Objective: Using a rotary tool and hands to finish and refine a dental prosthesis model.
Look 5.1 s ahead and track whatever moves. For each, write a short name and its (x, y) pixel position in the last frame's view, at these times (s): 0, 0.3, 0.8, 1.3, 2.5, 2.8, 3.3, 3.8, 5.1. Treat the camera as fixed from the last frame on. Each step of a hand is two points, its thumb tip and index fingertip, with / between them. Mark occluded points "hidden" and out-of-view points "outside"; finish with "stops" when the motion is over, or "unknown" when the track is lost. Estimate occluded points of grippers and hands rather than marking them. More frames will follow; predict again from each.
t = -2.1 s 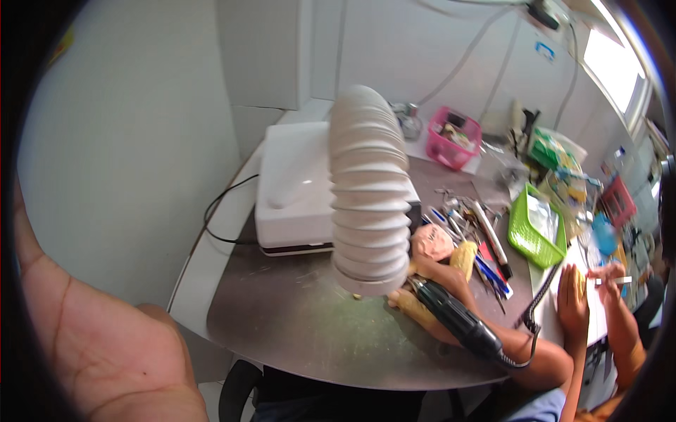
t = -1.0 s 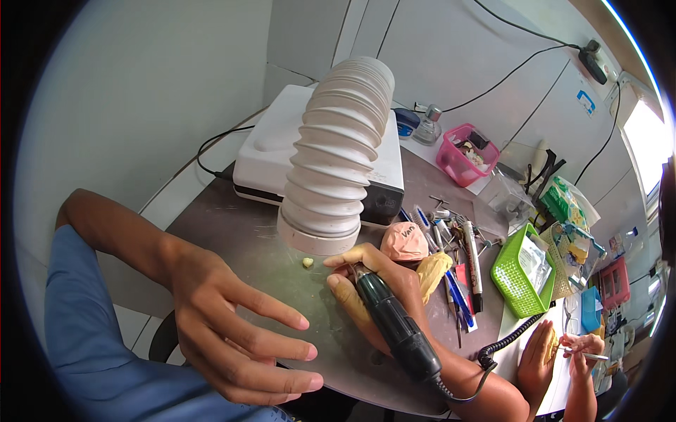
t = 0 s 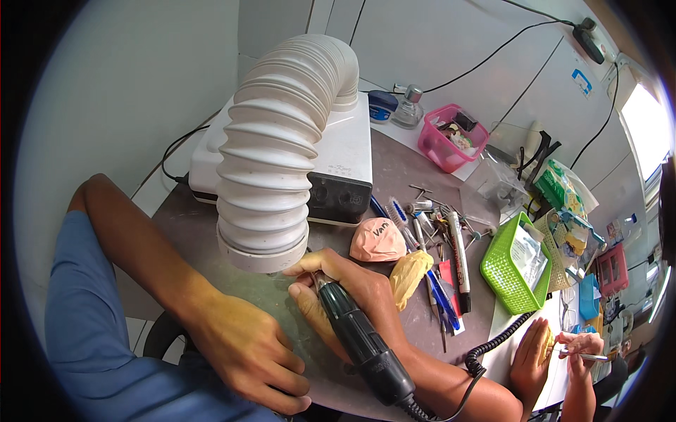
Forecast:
black rotary handpiece: (361, 339) (363, 339) (366, 341) (367, 341) (373, 337) (386, 317) (422, 322) (397, 347) (390, 361)
left hand: (276, 393)/(300, 395) (276, 392)/(299, 392) (280, 389)/(306, 394) (280, 388)/(309, 392) (279, 377)/(278, 368) (259, 326)/(264, 318) (274, 265)/(271, 251) (267, 277)/(266, 264) (273, 284)/(285, 256)
right hand: (301, 291)/(297, 272) (302, 291)/(297, 272) (303, 292)/(298, 273) (300, 291)/(299, 274) (308, 290)/(310, 274) (323, 278)/(326, 261) (363, 267)/(373, 255) (339, 283)/(351, 278) (319, 307)/(328, 290)

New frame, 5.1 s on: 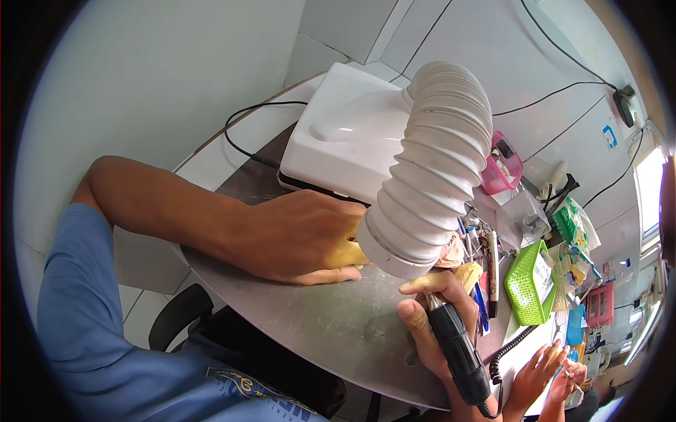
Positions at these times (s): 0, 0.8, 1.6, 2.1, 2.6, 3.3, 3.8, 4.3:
left hand: (350, 280)/(363, 253) (345, 279)/(357, 252) (348, 280)/(373, 246) (351, 279)/(368, 256) (347, 279)/(378, 259) (347, 279)/(371, 259) (342, 276)/(365, 260) (345, 272)/(362, 259)

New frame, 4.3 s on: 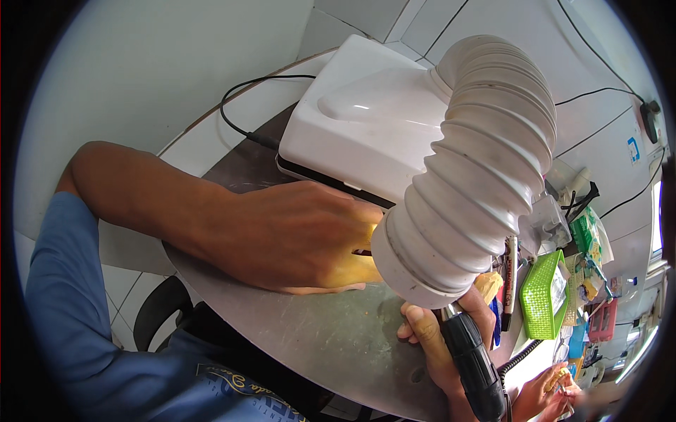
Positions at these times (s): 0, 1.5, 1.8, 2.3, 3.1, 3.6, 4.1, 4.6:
left hand: (351, 279)/(372, 265) (353, 286)/(391, 268) (351, 285)/(385, 265) stops

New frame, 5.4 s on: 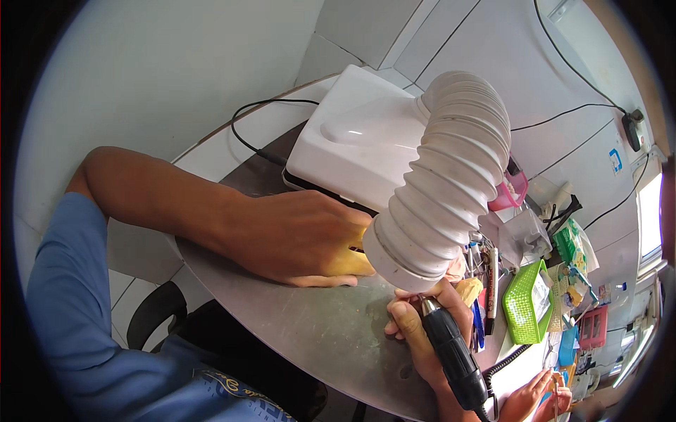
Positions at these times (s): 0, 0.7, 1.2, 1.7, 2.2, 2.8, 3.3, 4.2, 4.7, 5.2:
black rotary handpiece: (453, 357) (457, 351) (483, 311) (456, 288) (457, 283) (448, 296) (451, 293) (469, 317) (478, 335) (470, 340)
left hand: (346, 286)/(358, 266) (349, 281)/(351, 260) (402, 271)/(406, 264) (409, 283)/(416, 275) (409, 278)/(421, 272) (392, 277)/(402, 269) (393, 282)/(403, 275) (369, 293)/(374, 279) unknown
right hand: (396, 307)/(403, 296) (403, 299)/(410, 293) (432, 257)/(438, 243) (413, 235)/(422, 220) (413, 224)/(421, 212) (408, 216)/(416, 205) (410, 204)/(420, 194) (448, 238)/(458, 230) (451, 278)/(461, 271) (433, 277)/(443, 273)

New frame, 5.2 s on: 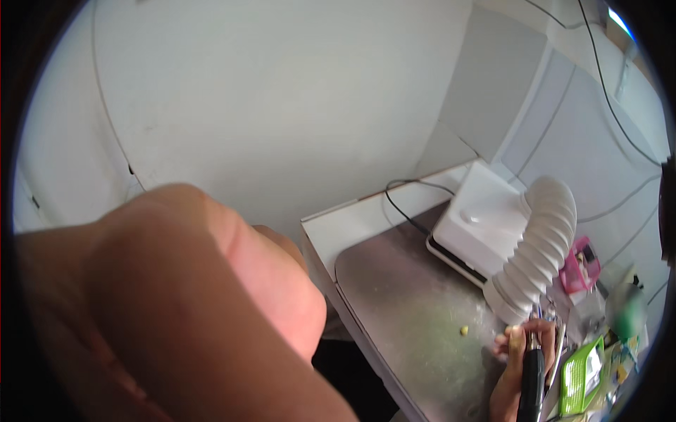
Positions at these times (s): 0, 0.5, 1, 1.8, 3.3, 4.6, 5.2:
black rotary handpiece: (532, 385) (522, 386) (512, 383) (511, 384) (507, 378) (533, 398) (516, 406)
right hand: (517, 328)/(524, 329) (509, 321)/(515, 321) (507, 319)/(511, 318) (505, 321)/(513, 317) (511, 317)/(521, 301) (513, 351)/(532, 336) (499, 370)/(518, 358)

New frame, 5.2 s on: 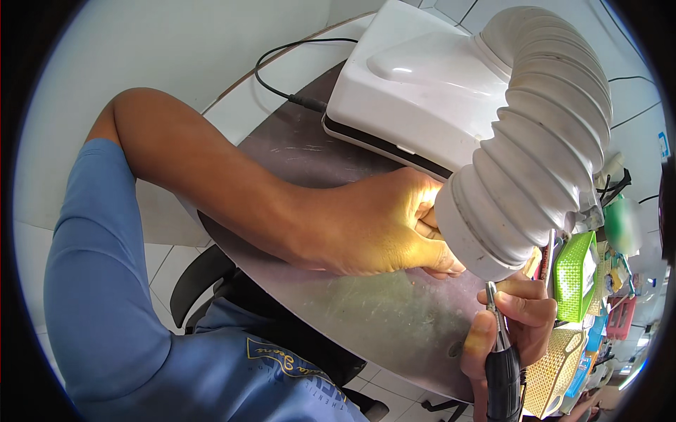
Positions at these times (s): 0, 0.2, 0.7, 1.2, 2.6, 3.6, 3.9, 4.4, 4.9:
left hand: (456, 267)/(470, 243) (460, 262)/(474, 241) (462, 262)/(475, 241) (458, 259)/(473, 239) (456, 263)/(462, 250) (464, 262)/(466, 252) (458, 263)/(466, 249) (456, 263)/(455, 252) (457, 261)/(461, 245)
right hand: (477, 322)/(503, 300) (474, 322)/(501, 301) (471, 320)/(500, 297) (474, 324)/(500, 298) (468, 314)/(500, 296) (465, 321)/(495, 299) (468, 315)/(499, 294) (462, 320)/(491, 297) (468, 313)/(499, 290)

